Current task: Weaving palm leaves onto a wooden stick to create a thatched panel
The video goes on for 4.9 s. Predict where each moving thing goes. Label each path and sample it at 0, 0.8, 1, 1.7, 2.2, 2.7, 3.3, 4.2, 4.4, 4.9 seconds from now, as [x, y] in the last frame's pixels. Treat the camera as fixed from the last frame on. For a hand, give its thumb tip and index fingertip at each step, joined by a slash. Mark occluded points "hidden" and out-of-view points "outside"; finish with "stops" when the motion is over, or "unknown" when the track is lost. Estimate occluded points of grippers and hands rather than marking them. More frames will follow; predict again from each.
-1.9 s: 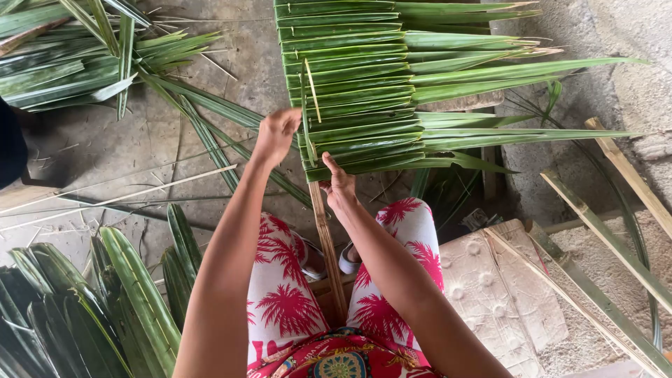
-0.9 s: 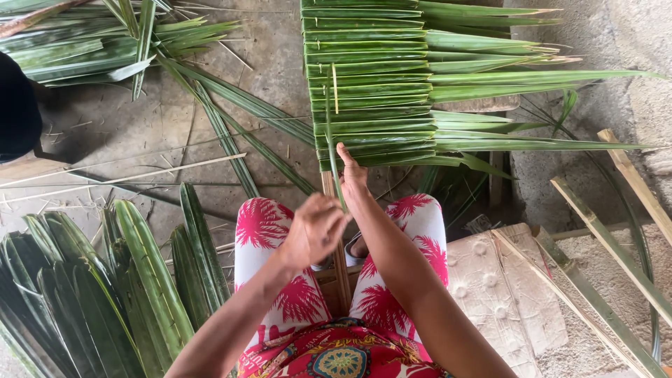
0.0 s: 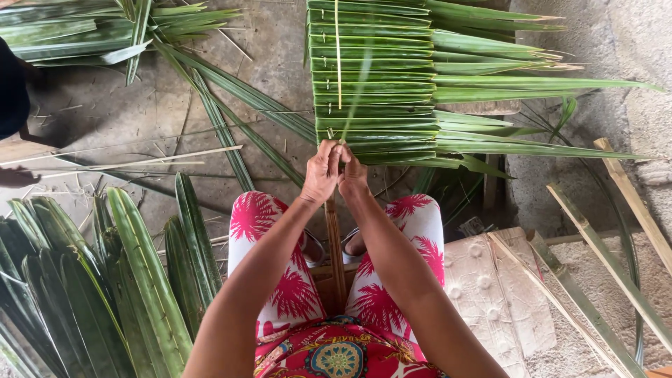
thatched palm leaf panel on a wooden stick: [376, 86] [374, 87] [372, 87] [372, 87] [372, 88] [374, 85] [377, 77] [368, 81] [362, 85] [362, 85]
thin green stitching strip: [360, 84] [345, 86] [352, 86] [362, 87] [366, 89] [334, 119] stops
left hand: [340, 148]/[345, 151] [335, 193]/[339, 194] [334, 196]/[338, 198] [338, 197]/[341, 199] [340, 198]/[341, 199] [324, 193]/[336, 182] [327, 183]/[325, 175] [328, 180]/[330, 174] [259, 191]/[257, 172] [150, 293]/[126, 308]
right hand: [341, 146]/[343, 157] [336, 143]/[346, 160] [333, 141]/[343, 160] [336, 142]/[351, 159] [334, 140]/[353, 157] [350, 134]/[348, 151] [375, 138]/[379, 150] [368, 174]/[361, 175] [372, 161]/[360, 161] [348, 163]/[349, 163]

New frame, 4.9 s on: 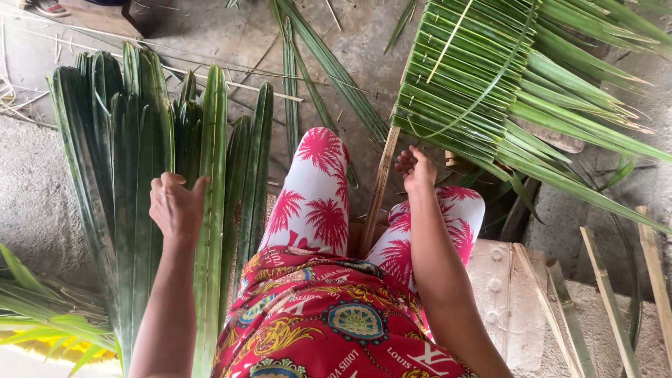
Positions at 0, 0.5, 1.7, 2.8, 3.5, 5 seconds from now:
long light green palm leaf: [212, 200] [208, 172] hidden [425, 152] [403, 143] [400, 140]
left hand: [205, 180]/[181, 184] [217, 185]/[198, 185] [500, 19]/[509, 33] [410, 143]/[422, 134] [223, 192]/[211, 195] [257, 177]/[242, 172]
right hand: [412, 145]/[411, 147] [416, 146]/[417, 147] [420, 146]/[421, 150] [415, 141]/[419, 135] [418, 137]/[417, 135] [421, 136]/[419, 131]

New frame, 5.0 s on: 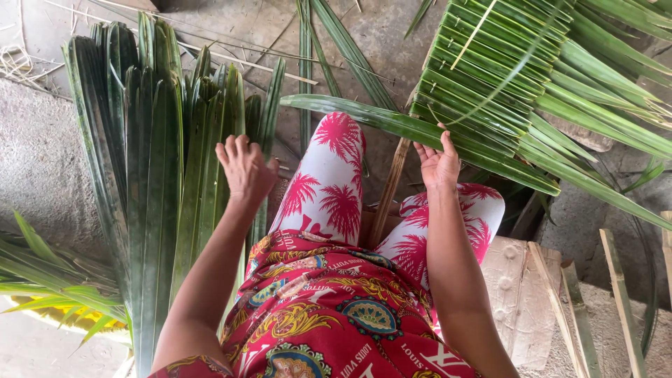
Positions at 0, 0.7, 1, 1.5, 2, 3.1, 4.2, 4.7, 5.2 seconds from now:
long light green palm leaf: [422, 131] [410, 117] [419, 123] [420, 123] [420, 125] [421, 127] [423, 125] stops
long green palm leaf: hidden hidden hidden hidden [171, 123] [171, 119] [168, 127] [175, 136] [206, 130]
narrow folded green palm leaf: [233, 131] [234, 138] [243, 186] stops
left hand: [270, 162]/[256, 156] [262, 154]/[250, 138] [191, 156]/[179, 151] [220, 173]/[209, 149] [177, 148]/[159, 137] [215, 147]/[196, 148] [198, 147]/[177, 140] [187, 132]/[172, 134] [263, 66]/[263, 65]

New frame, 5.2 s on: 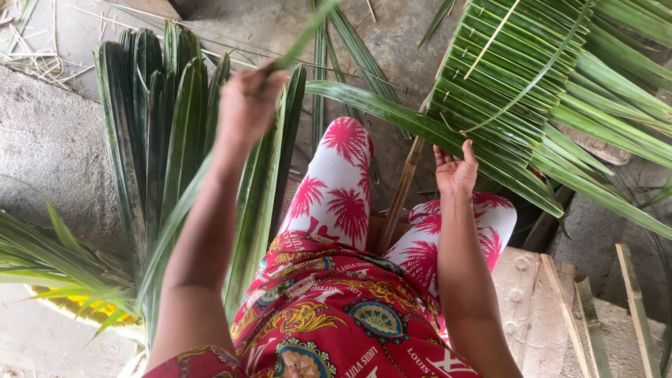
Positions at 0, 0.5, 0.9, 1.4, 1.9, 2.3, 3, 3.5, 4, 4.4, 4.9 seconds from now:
long light green palm leaf: [439, 132] [494, 166] [445, 139] [427, 139] [444, 153] [436, 157] [425, 156] stops
long green palm leaf: [226, 131] [426, 102] [422, 128] [408, 108] [401, 122] [396, 123] [390, 125] [396, 121] [396, 126] [393, 130] [399, 132]
left hand: [283, 72]/[282, 71] [514, 94]/[562, 110] [493, 175]/[523, 184] [477, 160]/[497, 169] [469, 147]/[483, 145] [486, 155]/[499, 153] [481, 155]/[490, 153] [477, 148]/[488, 150] [417, 159]/[432, 138] [419, 156]/[429, 141] [419, 140]/[428, 134]
right hand: [469, 139]/[458, 136] [473, 140]/[469, 134] [465, 146]/[477, 141] [443, 157]/[459, 149] [438, 155]/[449, 149] [418, 155]/[430, 145] [418, 154]/[433, 143] [432, 155]/[442, 151] [439, 152]/[440, 159] [438, 153]/[440, 158] [440, 151]/[446, 158]

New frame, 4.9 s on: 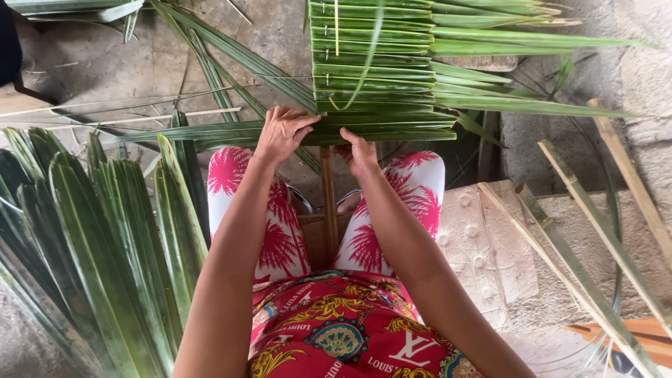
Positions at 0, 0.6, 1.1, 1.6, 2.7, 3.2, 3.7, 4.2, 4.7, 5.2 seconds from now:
thatched palm leaf panel on a wooden stick: [375, 57] [375, 57] [375, 57] [375, 57] [385, 50] [378, 52] [371, 42] [364, 49] [366, 45] [362, 42]
long light green palm leaf: [328, 134] [317, 140] [311, 138] [315, 135] [350, 133] [351, 140] [362, 139] [367, 140] [369, 138] [369, 132]
long green palm leaf: [294, 128] [280, 133] [272, 132] [276, 130] [318, 131] [326, 134] [355, 130] [353, 132] [355, 128] [353, 123]
left hand: [313, 128]/[320, 119] [301, 127]/[306, 116] [299, 124]/[302, 120] [298, 128]/[303, 122] [327, 121]/[308, 134] [318, 123]/[313, 128] [322, 123]/[315, 126] [331, 123]/[322, 125] [329, 116]/[325, 115] [326, 107]/[321, 105]
right hand: [339, 130]/[350, 132] [328, 127]/[336, 136] [327, 124]/[345, 131] [327, 126]/[340, 133] [325, 128]/[328, 135] [323, 125]/[327, 133] [346, 121]/[329, 150] [395, 120]/[389, 141] [399, 120]/[394, 142] [399, 116]/[393, 140]

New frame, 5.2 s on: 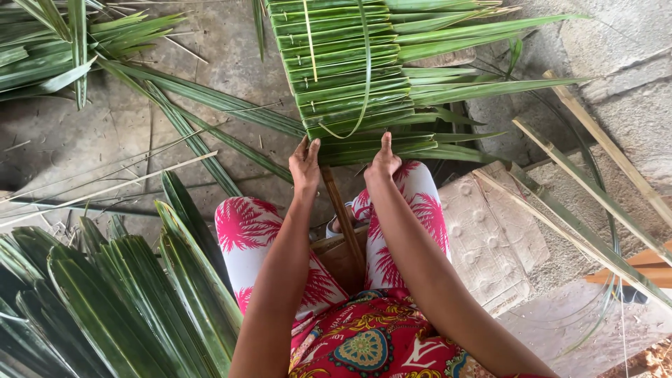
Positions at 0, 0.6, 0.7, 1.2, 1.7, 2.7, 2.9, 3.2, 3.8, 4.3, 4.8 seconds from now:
thin green stitching strip: [369, 65] [369, 65] [369, 65] [369, 65] [369, 65] [348, 67] [329, 61] [329, 70] [293, 108] [317, 115] [375, 116]
left hand: [317, 139]/[309, 136] [309, 152]/[314, 152] [309, 152]/[314, 154] [317, 145]/[320, 153] [319, 150]/[319, 157] [303, 103]/[306, 99] [306, 87]/[303, 82] [307, 88]/[306, 86] [318, 137]/[320, 131] [317, 138]/[320, 136] [318, 143]/[321, 144]
right hand: [388, 131]/[385, 153] [386, 128]/[386, 150] [385, 128]/[385, 150] [379, 129]/[379, 152] [383, 130]/[380, 150] [328, 146]/[332, 163] [328, 147]/[334, 163] [326, 148]/[334, 166] [328, 144]/[336, 162] [326, 142]/[335, 161] [331, 146]/[337, 157]

